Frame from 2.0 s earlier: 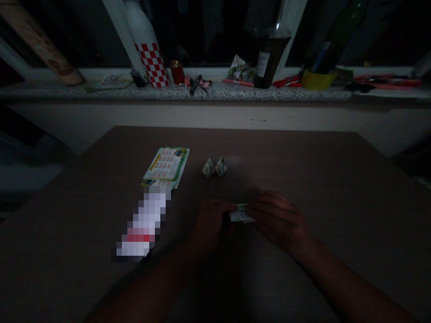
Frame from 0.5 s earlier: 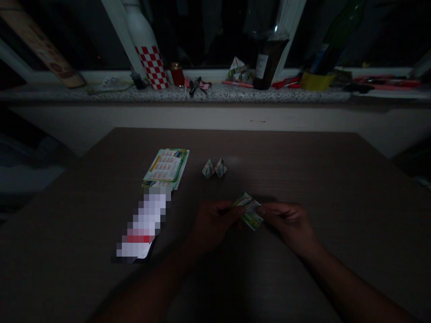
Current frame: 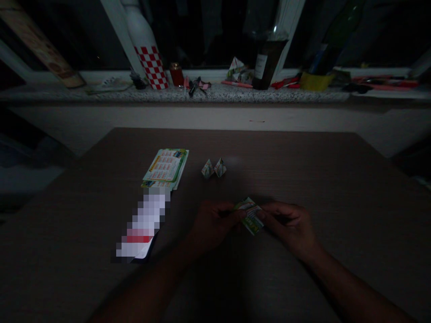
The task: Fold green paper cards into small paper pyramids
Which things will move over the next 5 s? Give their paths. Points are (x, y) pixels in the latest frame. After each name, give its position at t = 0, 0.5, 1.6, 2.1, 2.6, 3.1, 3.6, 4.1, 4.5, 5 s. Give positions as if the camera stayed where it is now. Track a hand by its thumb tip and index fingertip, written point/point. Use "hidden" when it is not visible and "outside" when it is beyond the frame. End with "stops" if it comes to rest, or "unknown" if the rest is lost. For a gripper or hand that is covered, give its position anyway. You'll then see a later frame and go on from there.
folded green printed paper card: (251, 216) (255, 223) (256, 221) (247, 201) (238, 205) (244, 203) (250, 201) (254, 216) (246, 210) (247, 210)
left hand: (246, 213)/(243, 226) (251, 217)/(248, 231) (250, 216)/(246, 230) (239, 208)/(235, 195) (245, 218)/(248, 214) (242, 213)/(242, 215) (218, 197)/(219, 195) (248, 222)/(251, 220) (239, 207)/(239, 211) (246, 205)/(240, 194)
right hand: (258, 214)/(254, 214) (258, 213)/(256, 215) (263, 207)/(255, 202) (265, 213)/(260, 212) (255, 221)/(247, 216) (254, 224)/(248, 221) (268, 218)/(263, 215) (261, 219)/(261, 219) (265, 208)/(263, 208) (250, 217)/(246, 214)

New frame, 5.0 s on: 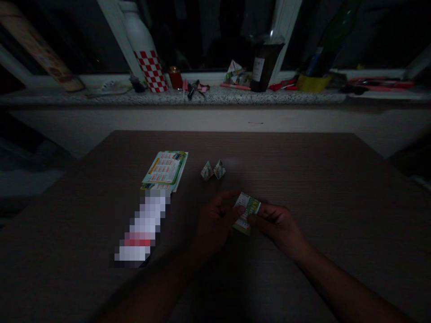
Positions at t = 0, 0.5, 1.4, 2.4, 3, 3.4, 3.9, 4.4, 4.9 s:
folded green printed paper card: (246, 212) (248, 213) (251, 229) (246, 215) (247, 217) (242, 233) (244, 211) stops
left hand: (245, 207)/(239, 196) (242, 209)/(242, 215) (246, 219)/(245, 223) (239, 205)/(235, 203) (249, 233)/(250, 202) (247, 222)/(249, 219) (232, 223)/(249, 215) (239, 229)/(248, 226) (238, 231)/(245, 228)
right hand: (249, 219)/(245, 216) (255, 213)/(256, 209) (249, 224)/(250, 227) (251, 214)/(253, 218) (253, 216)/(253, 199) (251, 223)/(250, 226) (254, 214)/(258, 224) (254, 214)/(255, 215) (252, 219)/(246, 209)

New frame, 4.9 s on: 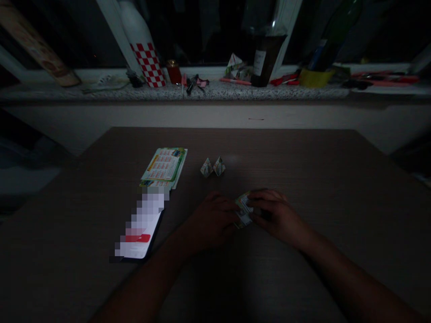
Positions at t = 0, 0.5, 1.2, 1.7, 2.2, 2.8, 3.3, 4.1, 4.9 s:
left hand: (238, 228)/(245, 225) (236, 213)/(235, 215) (238, 208)/(234, 208) (237, 208)/(234, 207) (237, 208)/(235, 206) (237, 207)/(235, 208) (238, 208)/(235, 207) (237, 208)/(235, 208) (231, 212)/(225, 212)

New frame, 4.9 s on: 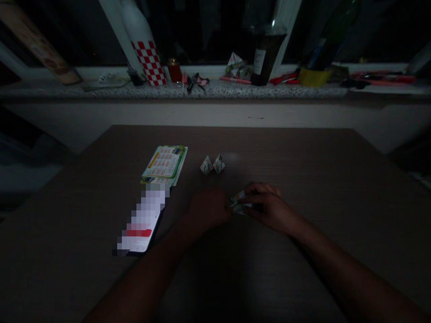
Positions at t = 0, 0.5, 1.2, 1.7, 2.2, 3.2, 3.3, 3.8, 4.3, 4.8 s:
folded green printed paper card: (238, 204) (238, 205) (246, 202) hidden hidden hidden hidden (250, 207) (250, 206) (254, 211)
left hand: (230, 209)/(225, 208) (228, 213)/(232, 205) (238, 207)/(240, 205) (241, 211)/(242, 210) (242, 214)/(240, 214) (242, 212)/(242, 212) (242, 213)/(242, 212) (229, 202)/(228, 203) (244, 211)/(244, 208) (248, 216)/(250, 217)
right hand: (245, 210)/(239, 203) (250, 216)/(240, 198) (255, 209)/(251, 204) (251, 214)/(246, 212) (252, 217)/(242, 214) (251, 219)/(244, 216) (252, 219)/(245, 216) (269, 212)/(263, 210) (259, 211)/(255, 207) (258, 212)/(259, 211)

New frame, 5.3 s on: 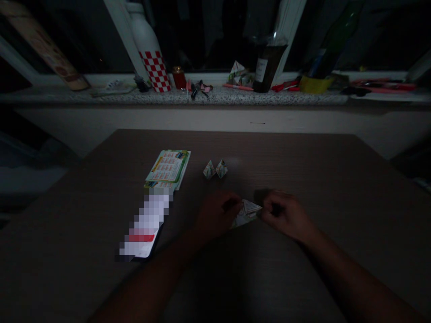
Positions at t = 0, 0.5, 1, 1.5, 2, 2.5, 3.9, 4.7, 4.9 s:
folded green printed paper card: (246, 213) (244, 214) (241, 214) (240, 213) (240, 213) (239, 213) (242, 213) (237, 214) (237, 213)
left hand: (242, 205)/(241, 206) (236, 210)/(244, 207) (236, 227)/(244, 207) (235, 218)/(239, 216) (232, 214)/(233, 213) (234, 210)/(232, 211) (236, 213)/(233, 209) (221, 214)/(214, 216) (219, 214)/(218, 212)
right hand: (265, 209)/(270, 213) (256, 219)/(247, 210) (250, 226)/(241, 213) (250, 225)/(242, 213) (249, 214)/(242, 212) (244, 214)/(240, 206) (252, 213)/(242, 207) stops

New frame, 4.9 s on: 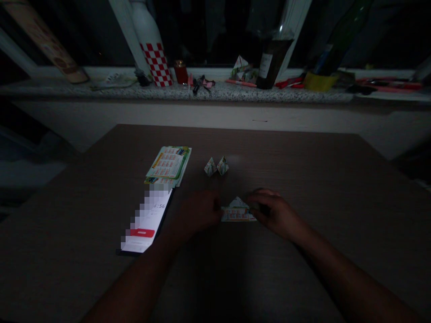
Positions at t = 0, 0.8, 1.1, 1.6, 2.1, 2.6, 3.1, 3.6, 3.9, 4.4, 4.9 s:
folded green printed paper card: (238, 211) (241, 204) (241, 203) (241, 203) (241, 206) (239, 205) (241, 206) (242, 200) (251, 207) (256, 203) (257, 205)
left hand: (220, 211)/(219, 209) (244, 208)/(242, 200) (244, 202)/(241, 204) (244, 203)/(243, 203) (247, 207)/(245, 208) (244, 204)/(243, 204) (247, 207)/(243, 207) (237, 198)/(231, 192) (246, 207)/(239, 195) (240, 200)/(240, 198) (245, 205)/(244, 207)
right hand: (253, 211)/(243, 202) (252, 207)/(249, 207) (257, 202)/(260, 196) (255, 203)/(251, 200) (255, 207)/(256, 217) (269, 197)/(268, 224) (255, 205)/(255, 210) (258, 201)/(256, 206) (250, 211)/(248, 209) (255, 206)/(252, 206) (254, 206)/(252, 207)

